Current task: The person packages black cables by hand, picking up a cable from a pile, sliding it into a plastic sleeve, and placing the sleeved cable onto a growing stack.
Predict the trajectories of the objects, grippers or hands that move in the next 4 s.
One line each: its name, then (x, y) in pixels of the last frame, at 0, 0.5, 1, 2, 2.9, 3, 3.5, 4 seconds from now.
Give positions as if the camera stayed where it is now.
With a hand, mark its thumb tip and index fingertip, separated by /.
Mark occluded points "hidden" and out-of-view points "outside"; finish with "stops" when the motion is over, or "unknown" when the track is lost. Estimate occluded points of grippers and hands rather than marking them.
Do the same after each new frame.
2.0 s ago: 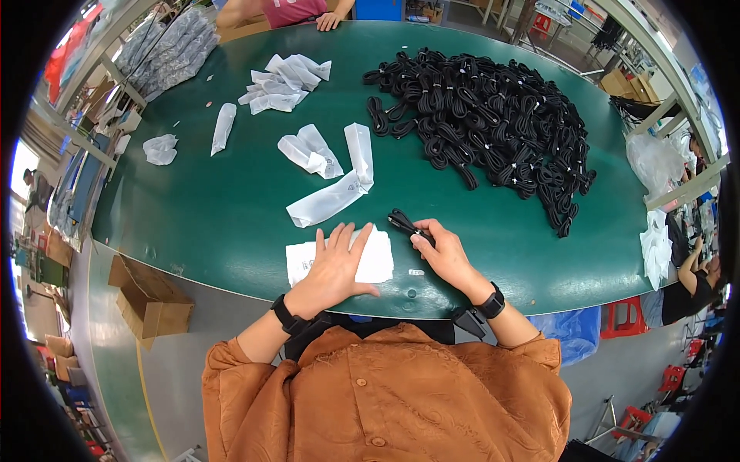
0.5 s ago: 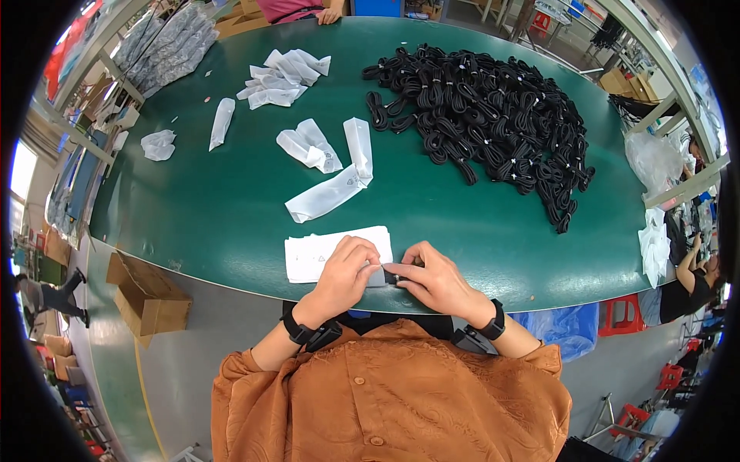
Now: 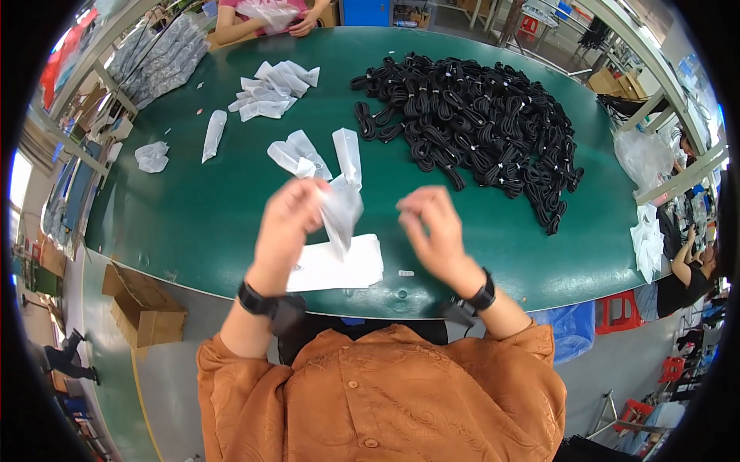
coiled black cable: (452, 174) (441, 195) (398, 273) hidden hidden hidden hidden hidden
coiled black cable: hidden hidden hidden hidden (438, 238) (423, 248) (396, 266) (402, 272)
frosted plastic sleeve: (340, 216) (270, 186) stops
frosted plastic sleeve: (332, 263) (332, 263) (332, 264) (325, 187) (320, 195) stops
left hand: (318, 201)/(319, 191) (366, 272)/(364, 263) (357, 264)/(355, 262) (304, 181)/(303, 175) (374, 266)/(369, 258) (373, 264)/(367, 257) (363, 259)/(358, 257) (374, 267)/(373, 263)
right hand: (407, 215)/(408, 198) (447, 210)/(451, 204) (416, 281)/(413, 269) (457, 183)/(466, 165) (448, 250)/(450, 233) (435, 260)/(436, 245) (415, 275)/(409, 262) (400, 278)/(396, 261)

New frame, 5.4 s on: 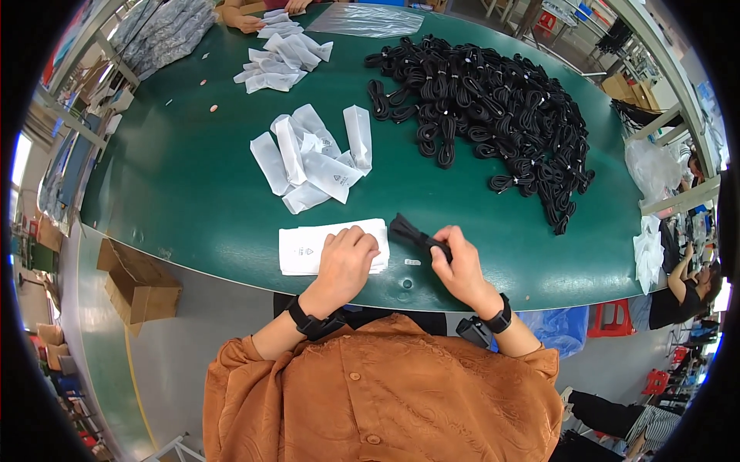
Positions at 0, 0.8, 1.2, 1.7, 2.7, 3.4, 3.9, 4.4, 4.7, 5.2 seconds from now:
coiled black cable: (421, 238) (401, 254) hidden hidden hidden hidden hidden hidden hidden hidden
coiled black cable: (446, 146) (446, 146) (446, 146) (431, 200) (410, 279) hidden hidden hidden hidden hidden
coiled black cable: (511, 182) (511, 182) (511, 182) (511, 182) (511, 182) (511, 182) (453, 216) (405, 264) (404, 254) (382, 234)
frosted plastic sleeve: (333, 247) (343, 248) (321, 172) (302, 155) stops
frosted plastic sleeve: hidden hidden (332, 247) (332, 247) (343, 260) (332, 177) (349, 136) stops
frosted plastic sleeve: hidden hidden hidden hidden hidden (333, 247) (333, 247) (333, 248) (347, 257) (363, 241)
left hand: (373, 250)/(369, 247) (376, 249)/(373, 246) (306, 160)/(306, 147) (373, 258)/(370, 251) (374, 263)/(374, 262) (307, 156)/(308, 149) (370, 253)/(367, 248) (368, 254)/(364, 252) (373, 251)/(369, 249) (376, 219)/(377, 221)
right hand: (436, 247)/(441, 238) (409, 260)/(400, 242) (437, 165)/(441, 144) (430, 212)/(442, 196) (403, 272)/(402, 283) (453, 194)/(461, 175) (458, 224)/(463, 211) (414, 268)/(410, 258) (403, 265)/(396, 250) (393, 248)/(396, 225)

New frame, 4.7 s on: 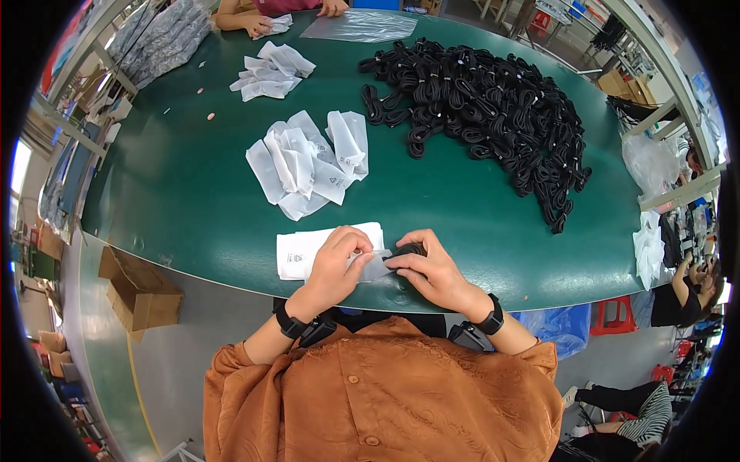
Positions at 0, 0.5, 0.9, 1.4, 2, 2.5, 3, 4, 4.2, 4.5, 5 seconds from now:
coiled black cable: (400, 256) (376, 237) (378, 236) hidden hidden hidden hidden hidden hidden hidden hidden
coiled black cable: hidden hidden hidden hidden hidden (459, 205) (412, 239) (401, 260) hidden hidden hidden
coiled black cable: hidden hidden hidden hidden hidden hidden (438, 211) (438, 211) (438, 211) (441, 208) (407, 252)
frosted plastic sleeve: (345, 261) (359, 245) (367, 249) (390, 261) (301, 140) stops
frosted plastic sleeve: hidden hidden hidden hidden (332, 250) (332, 250) (331, 251) (349, 257) (369, 241) (330, 173) (343, 165)
left hand: (371, 255)/(367, 253) (372, 223)/(373, 224) (370, 214)/(379, 216) (398, 255)/(404, 214) (325, 175)/(320, 147) (371, 259)/(368, 250) (365, 255)/(362, 252) (376, 246)/(371, 243) (357, 212)/(358, 214) (318, 177)/(313, 169) (364, 256)/(361, 252)
right hand: (401, 268)/(393, 253) (390, 252)/(392, 228) (389, 251)/(390, 244) (401, 244)/(408, 241) (512, 168)/(534, 154) (470, 220)/(469, 190) (424, 252)/(417, 235) (387, 271)/(393, 251) (394, 251)/(410, 225) (444, 222)/(451, 208) (425, 262)/(421, 251)

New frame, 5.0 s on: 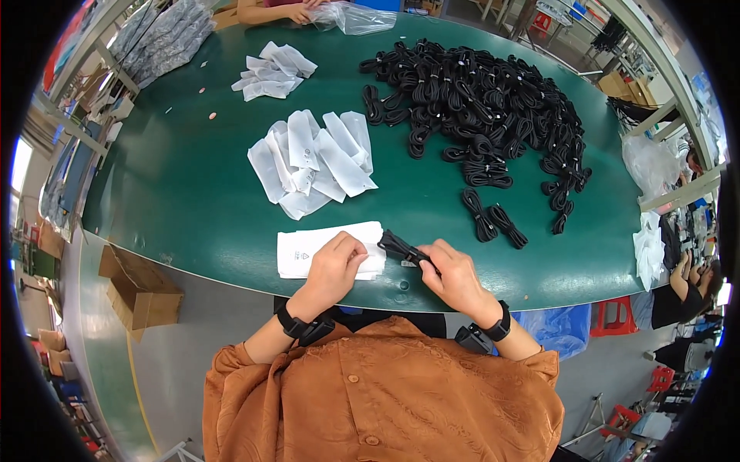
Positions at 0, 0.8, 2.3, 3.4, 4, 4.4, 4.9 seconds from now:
coiled black cable: (479, 215) (479, 215) (477, 211) (396, 269) (402, 258) (388, 237) hidden
frosted plastic sleeve: (331, 251) (339, 251) (298, 177) stops
frosted plastic sleeve: hidden hidden (332, 252) (333, 252) (343, 227) (370, 245) (315, 167)
left hand: (364, 255)/(361, 251) (369, 255)/(367, 251) (343, 237)/(342, 221) (362, 252)/(359, 250) (375, 252)/(375, 248) (373, 224)/(368, 224) (352, 243)/(352, 230)
right hand: (424, 262)/(421, 251) (398, 260)/(400, 248) (474, 225)/(481, 214) (410, 280)/(412, 263) (395, 265)/(401, 246) (389, 260)/(401, 235) (507, 238)/(515, 221)

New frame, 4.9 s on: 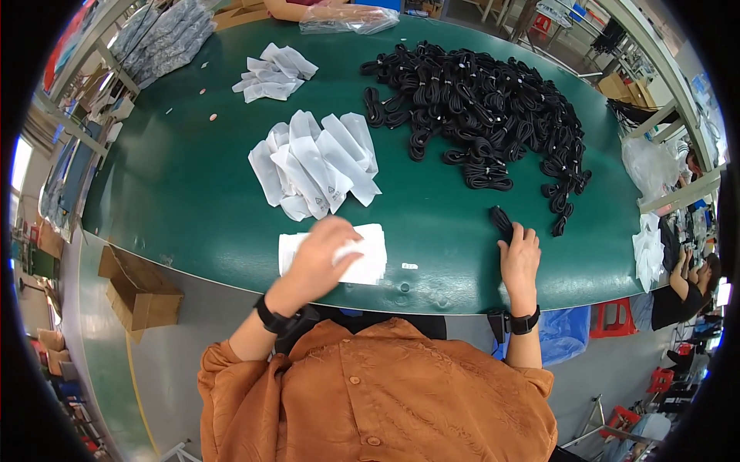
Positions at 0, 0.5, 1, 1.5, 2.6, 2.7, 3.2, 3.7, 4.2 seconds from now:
coiled black cable: (505, 226) (409, 258) (403, 279) (394, 268) (403, 250) (402, 249) (469, 242) (435, 252) (415, 265)
frosted plastic sleeve: (333, 254) (332, 253) (341, 250) (339, 245) (359, 239) (358, 240) (358, 241) (360, 248) (355, 251)
left hand: (353, 245)/(353, 232) (362, 258)/(359, 255) (372, 263)/(371, 263) (367, 254)/(364, 252) (361, 225)/(356, 226) (361, 226)/(356, 226) (363, 242)/(360, 238) (368, 246)/(366, 242) (385, 257)/(385, 253)
right hand: (507, 240)/(515, 224) (427, 270)/(421, 251) (408, 285)/(397, 267) (410, 276)/(393, 268) (414, 265)/(408, 267) (414, 264)/(409, 265) (460, 232)/(470, 209) (441, 263)/(441, 239) (411, 272)/(408, 250)

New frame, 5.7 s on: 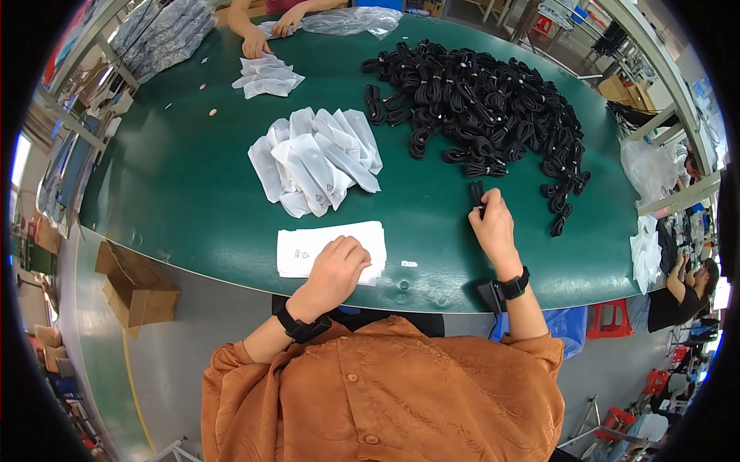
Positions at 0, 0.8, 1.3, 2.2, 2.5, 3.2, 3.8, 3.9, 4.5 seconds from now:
coiled black cable: (479, 200) (394, 259) (391, 261) (394, 236) (396, 252) hidden hidden hidden hidden
frosted plastic sleeve: (331, 251) (330, 248) (342, 241) (345, 241) (355, 255) (298, 156) hidden hidden hidden
bunch of white sleeved cables: (313, 162) (313, 162) (313, 162) (313, 162) (313, 162) (316, 161) (300, 146) (298, 136) (285, 91)
left hand: (366, 264)/(366, 257) (361, 253)/(358, 249) (369, 253)/(365, 249) (351, 232)/(343, 232) (361, 243)/(355, 240) (266, 130)/(263, 128) (309, 204)/(300, 144) (307, 190)/(295, 135) (298, 132)/(280, 95)
right hand: (477, 203)/(485, 199) (406, 266)/(401, 246) (395, 268)/(389, 251) (412, 228)/(413, 227) (396, 249)/(397, 239) (357, 190)/(375, 136) (322, 186)/(323, 130) unknown

